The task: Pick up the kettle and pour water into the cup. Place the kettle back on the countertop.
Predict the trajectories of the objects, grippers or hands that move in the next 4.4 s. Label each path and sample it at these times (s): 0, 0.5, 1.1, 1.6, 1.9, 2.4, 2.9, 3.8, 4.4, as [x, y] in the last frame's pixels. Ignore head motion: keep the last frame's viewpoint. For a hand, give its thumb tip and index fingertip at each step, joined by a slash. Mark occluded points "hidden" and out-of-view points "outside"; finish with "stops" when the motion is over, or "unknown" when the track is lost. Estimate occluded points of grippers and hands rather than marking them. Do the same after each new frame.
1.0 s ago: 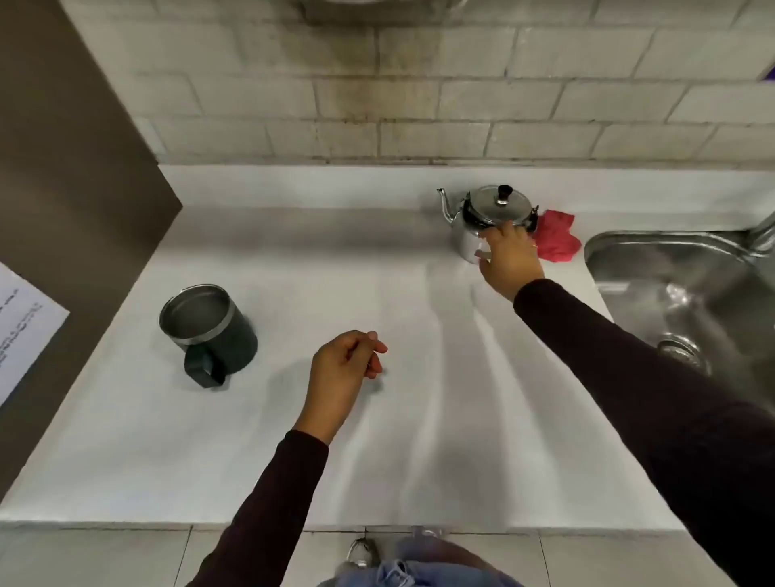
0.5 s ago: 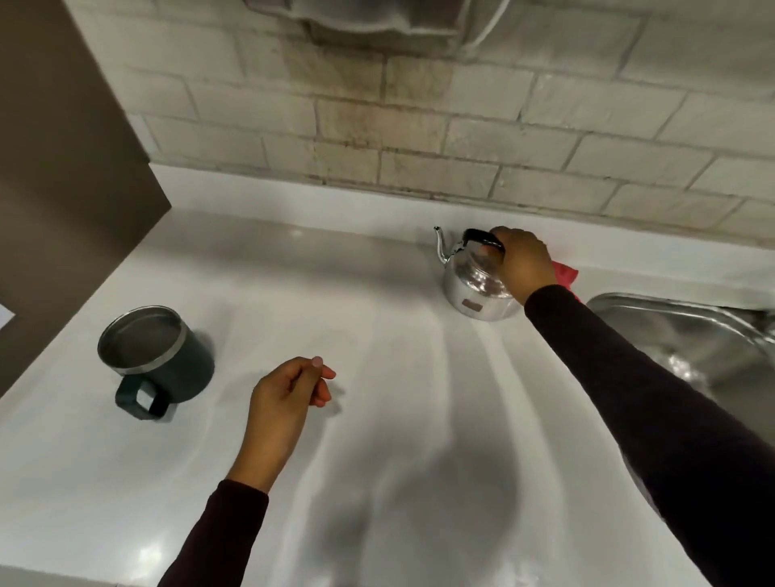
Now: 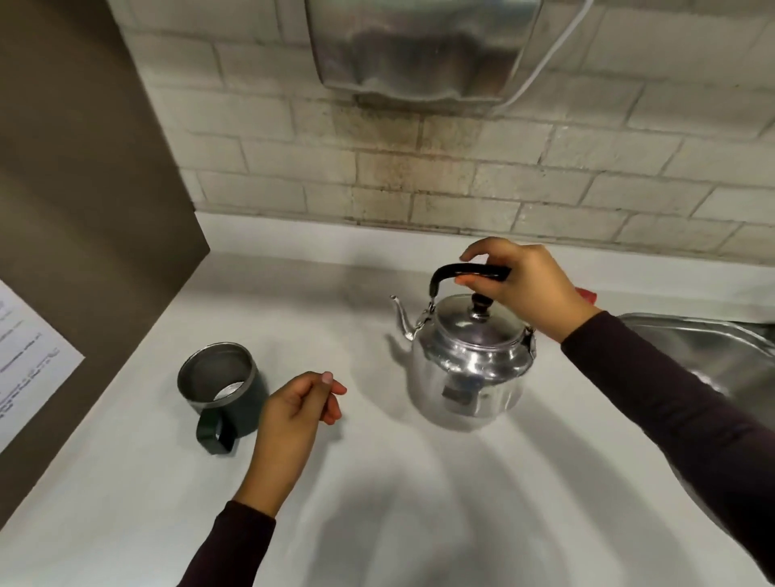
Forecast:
silver kettle with black handle: [470, 361] [353, 393] [326, 367] [313, 356] [320, 353] [317, 355] [322, 354] [362, 380] [507, 357]
left hand: [324, 373]/[344, 394] [186, 392]/[209, 412] [152, 381]/[177, 397] [153, 374]/[178, 388] [146, 375]/[174, 389] [147, 376]/[175, 389] [144, 375]/[171, 390] [196, 363]/[215, 383] [375, 358]/[393, 378]
right hand: [457, 281]/[461, 265] [278, 328]/[280, 315] [219, 325]/[232, 309] [186, 310]/[228, 287] [191, 302]/[226, 283] [176, 305]/[213, 286] [175, 308]/[207, 288] [287, 294]/[311, 296] [508, 278]/[525, 284]

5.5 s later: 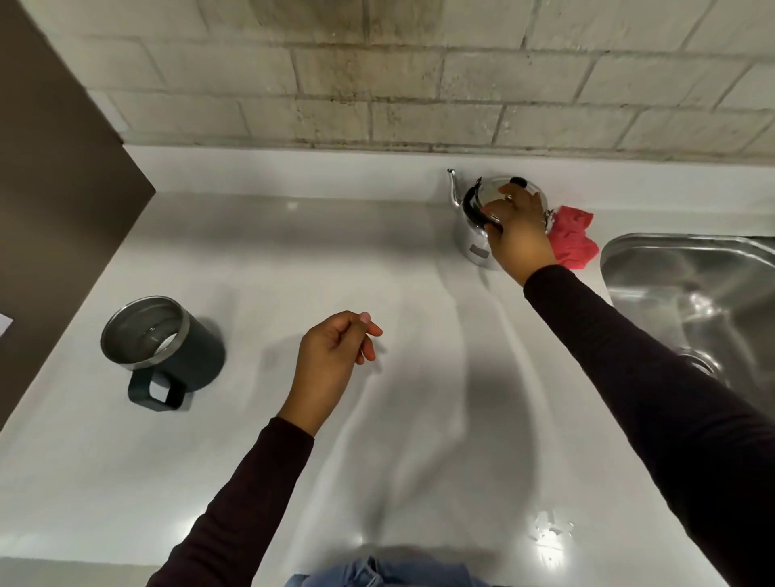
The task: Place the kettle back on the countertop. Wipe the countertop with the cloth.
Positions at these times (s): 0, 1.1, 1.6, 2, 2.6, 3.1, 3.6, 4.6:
dark green metal mug: [163, 350] [163, 350] [163, 350] [163, 350] [148, 343] [58, 342] [29, 344] [126, 360]
red cloth: [572, 237] [540, 287] [345, 345] [270, 361] [255, 316] [199, 363] [190, 310] [256, 390]
left hand: [361, 313]/[381, 334] [400, 325]/[420, 347] [237, 349]/[257, 371] [87, 378]/[100, 386] [132, 365]/[127, 397] [44, 369]/[36, 408] [20, 372]/[0, 415] [122, 384]/[115, 415]
right hand: [495, 229]/[489, 219] [532, 292]/[535, 299] [336, 388]/[336, 369] [258, 350]/[274, 333] [246, 315]/[247, 301] [201, 381]/[190, 363] [180, 309]/[174, 306] [254, 396]/[245, 375]

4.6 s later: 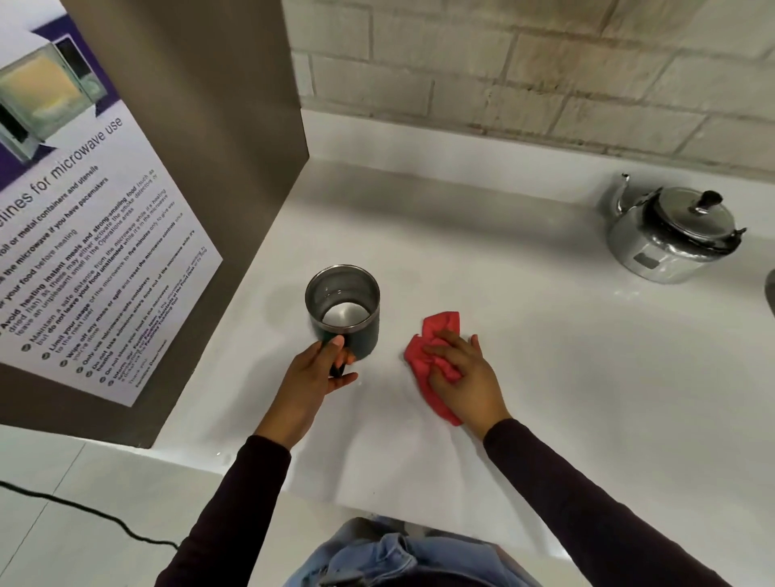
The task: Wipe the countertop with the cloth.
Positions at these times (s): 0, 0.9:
dark green metal mug: [344, 313] [364, 315]
red cloth: [435, 362] [600, 379]
left hand: [337, 336]/[339, 364] [518, 334]/[516, 364]
right hand: [432, 367]/[422, 346] [593, 382]/[588, 363]

